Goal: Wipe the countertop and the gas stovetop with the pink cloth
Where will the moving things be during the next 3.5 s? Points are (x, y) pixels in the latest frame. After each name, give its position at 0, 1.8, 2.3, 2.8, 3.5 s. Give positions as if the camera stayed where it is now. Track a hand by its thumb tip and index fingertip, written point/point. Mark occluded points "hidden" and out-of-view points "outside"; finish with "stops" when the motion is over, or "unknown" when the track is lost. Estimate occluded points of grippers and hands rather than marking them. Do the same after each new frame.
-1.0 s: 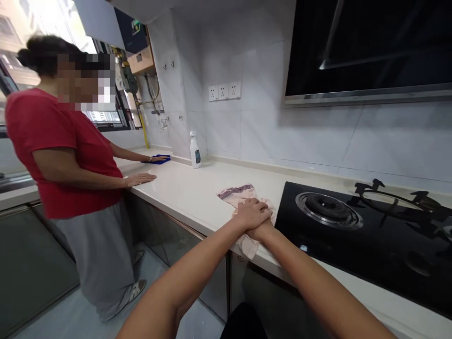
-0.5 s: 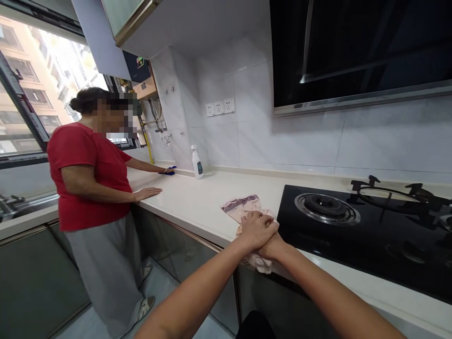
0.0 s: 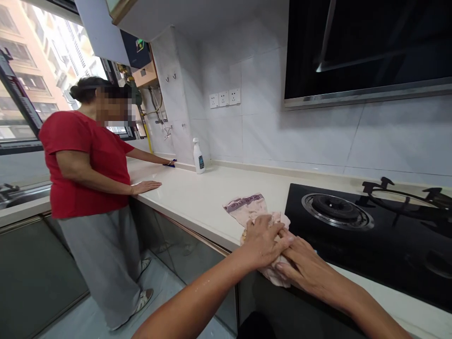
pink cloth with purple trim: (260, 235) (186, 193) (197, 205) (229, 222) (258, 237)
left hand: (290, 239)/(285, 227) (202, 187)/(195, 185) (214, 200)/(207, 193) (248, 223)/(243, 212) (278, 243)/(276, 229)

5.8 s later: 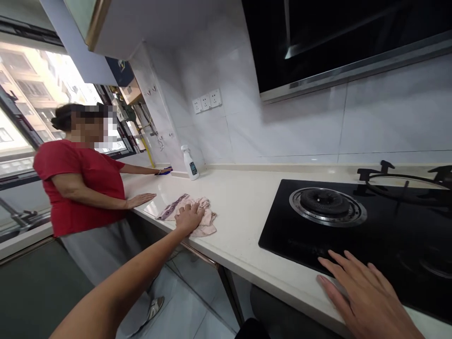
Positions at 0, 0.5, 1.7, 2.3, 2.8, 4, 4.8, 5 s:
pink cloth with purple trim: (189, 214) (220, 232) (247, 233) (256, 235) (266, 253) (279, 233) (282, 207) (281, 205)
left hand: (202, 209)/(199, 204) (234, 228)/(231, 217) (264, 221)/(265, 216) (275, 231)/(274, 223) (293, 264)/(292, 253) (298, 227)/(294, 211) (297, 200)/(291, 191) (296, 199)/(291, 191)
right hand: (337, 298)/(318, 268) (320, 277)/(315, 257) (324, 283)/(321, 261) (322, 278)/(320, 260) stops

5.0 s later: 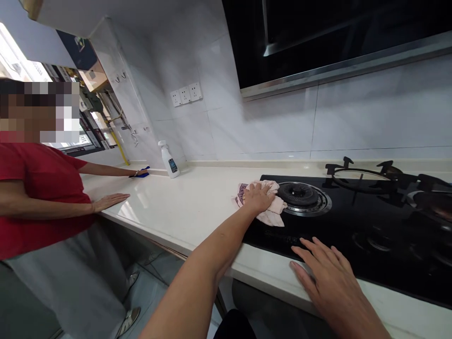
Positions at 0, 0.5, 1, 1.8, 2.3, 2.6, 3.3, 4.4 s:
pink cloth with purple trim: (261, 201) (262, 213) (266, 232) (267, 236) stops
left hand: (273, 194)/(269, 187) (275, 206)/(271, 197) (284, 226)/(280, 214) stops

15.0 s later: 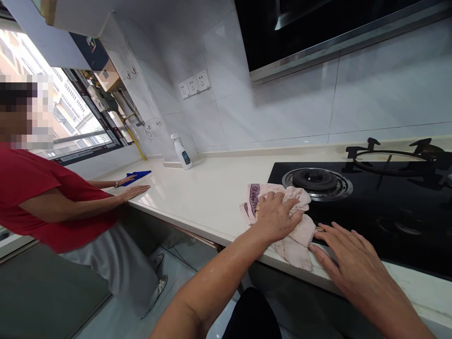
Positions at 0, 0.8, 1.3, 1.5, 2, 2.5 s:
pink cloth with purple trim: (279, 221) (279, 221) (280, 221) (279, 222) (279, 222) (231, 206)
left hand: (301, 212)/(298, 201) (301, 212)/(298, 201) (301, 212)/(298, 201) (302, 212)/(298, 201) (299, 215)/(296, 205) (241, 199)/(240, 192)

